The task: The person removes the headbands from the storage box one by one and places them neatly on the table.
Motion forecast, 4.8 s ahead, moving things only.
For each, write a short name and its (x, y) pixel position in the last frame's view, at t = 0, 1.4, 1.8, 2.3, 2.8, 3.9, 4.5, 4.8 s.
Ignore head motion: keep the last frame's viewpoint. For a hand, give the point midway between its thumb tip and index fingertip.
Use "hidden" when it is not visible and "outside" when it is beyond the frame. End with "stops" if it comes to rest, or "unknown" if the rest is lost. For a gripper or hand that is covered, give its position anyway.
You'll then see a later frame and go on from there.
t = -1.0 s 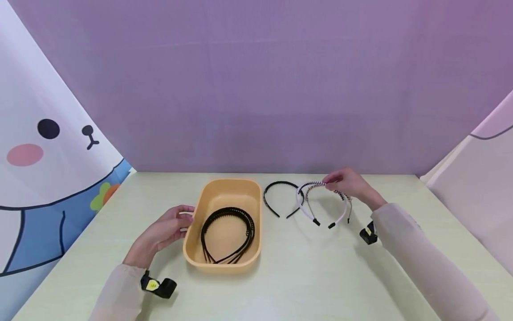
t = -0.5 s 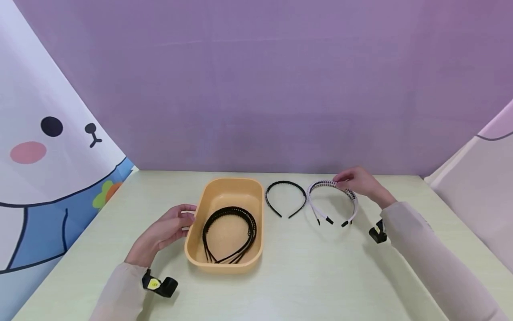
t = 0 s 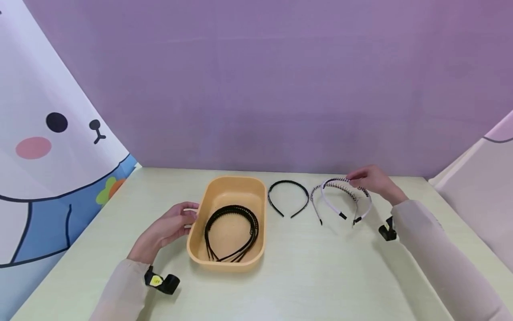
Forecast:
white toothed headband with black tips: (345, 181) (366, 179) (375, 182) (374, 182) (374, 189) (373, 187) (369, 191) (369, 191)
right hand: (347, 181) (373, 184) (380, 185) (385, 188) stops

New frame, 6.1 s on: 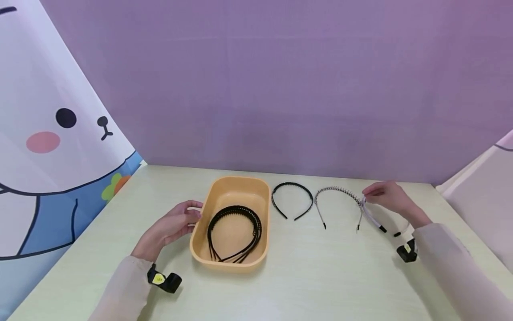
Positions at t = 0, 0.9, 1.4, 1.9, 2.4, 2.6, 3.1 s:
right hand: (363, 197) (344, 200) (329, 199) (310, 200) (292, 202) (286, 203) (269, 202)

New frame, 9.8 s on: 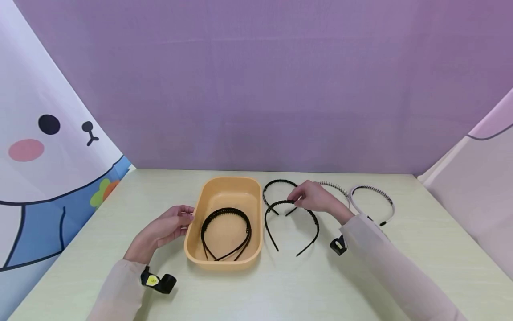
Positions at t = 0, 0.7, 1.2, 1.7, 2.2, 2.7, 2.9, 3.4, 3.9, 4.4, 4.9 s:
black toothed headband: (290, 202) (291, 214) (289, 217) (287, 218) (285, 217) (287, 220) stops
right hand: (290, 203) (290, 214) (289, 218) (289, 220) (288, 220) (289, 221) (290, 221) (289, 220) (285, 211) (275, 207) (260, 203)

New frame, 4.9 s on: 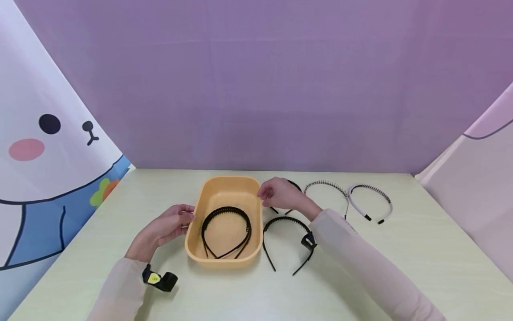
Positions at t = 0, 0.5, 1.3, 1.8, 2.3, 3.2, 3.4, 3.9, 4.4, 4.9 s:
black toothed headband: (228, 209) (228, 209) (228, 209) (228, 209) (228, 208) (228, 203) (229, 201) (234, 197) (242, 194) (250, 194)
right hand: (260, 201) (248, 200) (234, 204) (230, 206) (229, 210) (230, 204) (231, 203) (236, 198) (243, 196) (250, 194)

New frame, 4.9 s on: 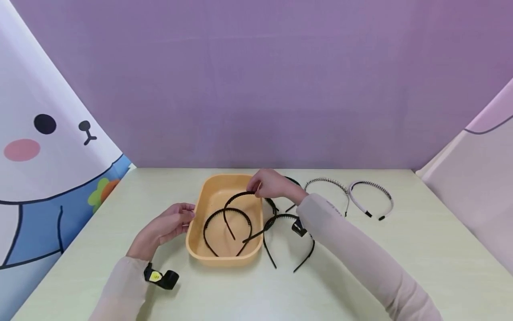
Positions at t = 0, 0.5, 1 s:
black toothed headband: (250, 193) (261, 192) (269, 192)
right hand: (250, 193) (260, 193) (268, 193)

